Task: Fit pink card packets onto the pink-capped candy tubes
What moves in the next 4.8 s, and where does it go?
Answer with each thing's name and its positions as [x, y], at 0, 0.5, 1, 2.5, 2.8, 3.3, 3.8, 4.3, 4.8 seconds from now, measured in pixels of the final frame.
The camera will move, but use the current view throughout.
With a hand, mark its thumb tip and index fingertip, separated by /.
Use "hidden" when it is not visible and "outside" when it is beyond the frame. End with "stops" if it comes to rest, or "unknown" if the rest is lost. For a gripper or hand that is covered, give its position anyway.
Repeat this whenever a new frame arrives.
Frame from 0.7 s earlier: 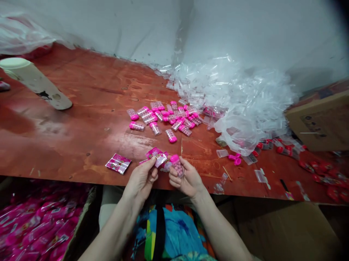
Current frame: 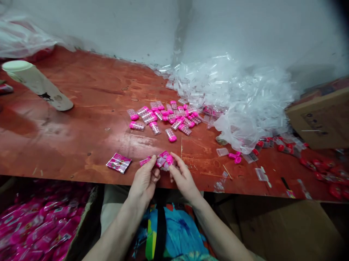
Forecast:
pink-capped candy tube: [171, 135] [171, 135] [171, 135] [171, 135] [171, 135] [171, 135] [170, 134] [173, 145] [165, 164]
pink card packet: hidden hidden hidden [162, 159] [160, 159] [158, 159] [153, 155] [146, 150] [153, 153]
left hand: [158, 156]/[156, 163] [158, 157]/[158, 168] [166, 161]/[163, 172] [112, 190]/[111, 186] [165, 163]/[163, 169] [163, 160]/[159, 170] [154, 155]/[151, 165] [148, 152]/[145, 161] [154, 156]/[155, 165]
right hand: [171, 165]/[171, 155] [168, 170]/[172, 156] [165, 177]/[170, 158] [166, 157]/[167, 161] [164, 161]/[167, 160] [165, 159]/[161, 157] [168, 144]/[160, 140] [171, 149]/[166, 147] [165, 163]/[165, 153]

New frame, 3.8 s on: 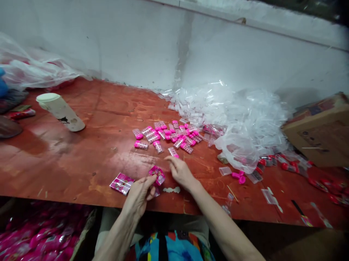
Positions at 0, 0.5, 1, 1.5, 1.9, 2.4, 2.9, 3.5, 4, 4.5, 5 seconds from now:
pink-capped candy tube: [173, 153] [176, 164] [169, 184] [174, 179] [169, 189] [179, 182] [171, 190] [168, 184] [144, 203] hidden hidden
pink card packet: [157, 175] [152, 170] [158, 173] [162, 179] [163, 180] [161, 179] [162, 181] [165, 181] [144, 203] hidden hidden
pink card packet: [151, 188] [151, 188] [151, 188] [151, 188] [151, 188] [151, 188] [151, 188] [151, 188] [151, 188] [152, 185] [162, 180]
left hand: [158, 174]/[155, 185] [153, 171]/[149, 181] [159, 175]/[159, 186] [162, 180]/[162, 193] [165, 183]/[165, 195] [162, 181]/[163, 188] [168, 184]/[167, 196] [171, 185]/[170, 201] [153, 196]/[155, 202] unknown
right hand: [172, 163]/[163, 159] [174, 169]/[170, 166] [169, 184]/[169, 172] [170, 185]/[173, 169] [172, 189]/[167, 181] [178, 183]/[176, 179] [169, 194]/[171, 178] [173, 189]/[171, 178] [160, 197]/[158, 185] [157, 182]/[157, 184] [167, 179]/[165, 174]

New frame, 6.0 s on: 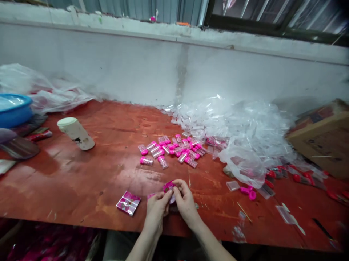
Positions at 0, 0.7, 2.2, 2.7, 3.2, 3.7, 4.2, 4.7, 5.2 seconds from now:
pink-capped candy tube: [162, 162] [162, 162] hidden [166, 205] [171, 205] [170, 209] [176, 203] [175, 213] [177, 213]
pink card packet: [170, 191] [159, 183] [157, 211] [147, 210] [154, 204] [155, 204] [158, 200] [162, 204] [163, 204]
left hand: [173, 190]/[168, 203] [162, 181]/[159, 193] [158, 206]/[158, 218] [144, 205]/[142, 213] [153, 201]/[149, 208] [155, 198]/[155, 210] [159, 200]/[159, 207] [161, 198]/[161, 207] [163, 202]/[165, 216]
right hand: [174, 189]/[172, 186] [165, 183]/[159, 181] unknown

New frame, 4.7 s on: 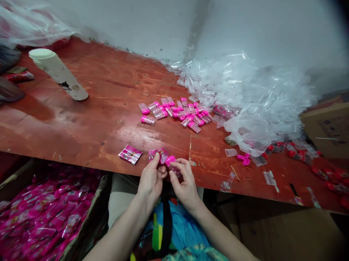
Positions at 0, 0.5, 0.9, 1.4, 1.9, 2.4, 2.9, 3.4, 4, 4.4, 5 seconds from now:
pink-capped candy tube: [173, 165] [176, 166] [175, 168] [168, 163] [169, 161] [144, 173] hidden hidden hidden hidden hidden
pink card packet: [162, 157] [163, 156] [162, 156] [161, 155] [166, 158] [144, 174] hidden hidden hidden hidden hidden
pink card packet: hidden hidden hidden hidden [155, 157] [155, 157] [154, 155] [156, 153] [162, 154] [170, 147] [167, 149]
left hand: [160, 152]/[161, 159] [163, 155]/[164, 166] [171, 158]/[171, 170] [169, 160]/[169, 173] [171, 160]/[170, 174] [146, 177]/[148, 186] unknown
right hand: [173, 173]/[171, 164] [174, 172]/[172, 163] [173, 173]/[170, 164] [174, 165]/[171, 161] [173, 165]/[173, 157] [156, 175]/[154, 166] [160, 156]/[160, 158] [172, 156]/[169, 153] [164, 158]/[163, 160] [176, 149]/[174, 157] [193, 130]/[194, 126]

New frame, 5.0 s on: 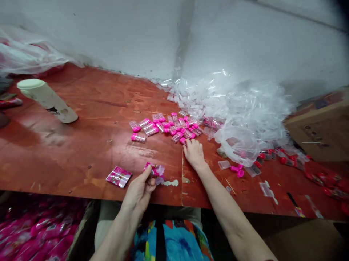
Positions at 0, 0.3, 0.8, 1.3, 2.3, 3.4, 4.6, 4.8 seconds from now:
pink-capped candy tube: [186, 142] [174, 170] [165, 181] [164, 181] [160, 181] hidden hidden hidden
pink card packet: [155, 171] [155, 171] [153, 171] [154, 174] [156, 178] hidden hidden hidden
pink card packet: hidden hidden hidden hidden hidden [152, 177] [157, 172] [151, 168]
left hand: [154, 167]/[151, 174] [153, 168]/[152, 173] [160, 171]/[162, 184] [163, 175]/[165, 188] [165, 185]/[167, 198] [100, 223]/[105, 221] [159, 175]/[154, 186] [152, 170]/[152, 181]
right hand: [185, 145]/[185, 141] [180, 168]/[176, 161] [167, 183]/[167, 176] [166, 184]/[167, 177] [168, 184]/[167, 176] [157, 179]/[157, 183] [166, 171]/[162, 165] [159, 174]/[157, 171]

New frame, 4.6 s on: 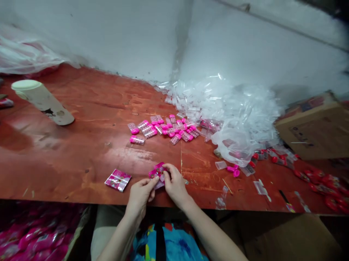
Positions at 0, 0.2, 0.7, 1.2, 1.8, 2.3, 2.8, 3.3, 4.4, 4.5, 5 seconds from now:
pink-capped candy tube: [176, 138] [176, 138] [176, 136] [174, 166] [168, 178] [167, 182] [164, 183] [160, 180] [188, 165] stops
pink card packet: [158, 173] [152, 169] [157, 170] [157, 169] [156, 171] [157, 172] [157, 173] [158, 175] [188, 165] stops
pink card packet: hidden hidden hidden hidden hidden hidden hidden hidden [159, 167] [158, 169] [155, 176]
left hand: [159, 176]/[155, 188] [153, 172]/[152, 182] [155, 171]/[152, 182] [155, 168]/[151, 172] [156, 171]/[154, 177] [162, 175]/[161, 186] [163, 178]/[164, 189] [161, 180]/[163, 191] [153, 181]/[155, 182] [155, 180]/[155, 178] [161, 180]/[158, 186]
right hand: [166, 172]/[162, 166] [159, 175]/[157, 172] [173, 137]/[178, 131] [181, 162]/[171, 161] [165, 183]/[169, 171] [164, 187]/[165, 174] [167, 184]/[163, 173] [168, 182]/[163, 175] [164, 170]/[164, 171] [164, 172]/[163, 174] [161, 177]/[160, 174]

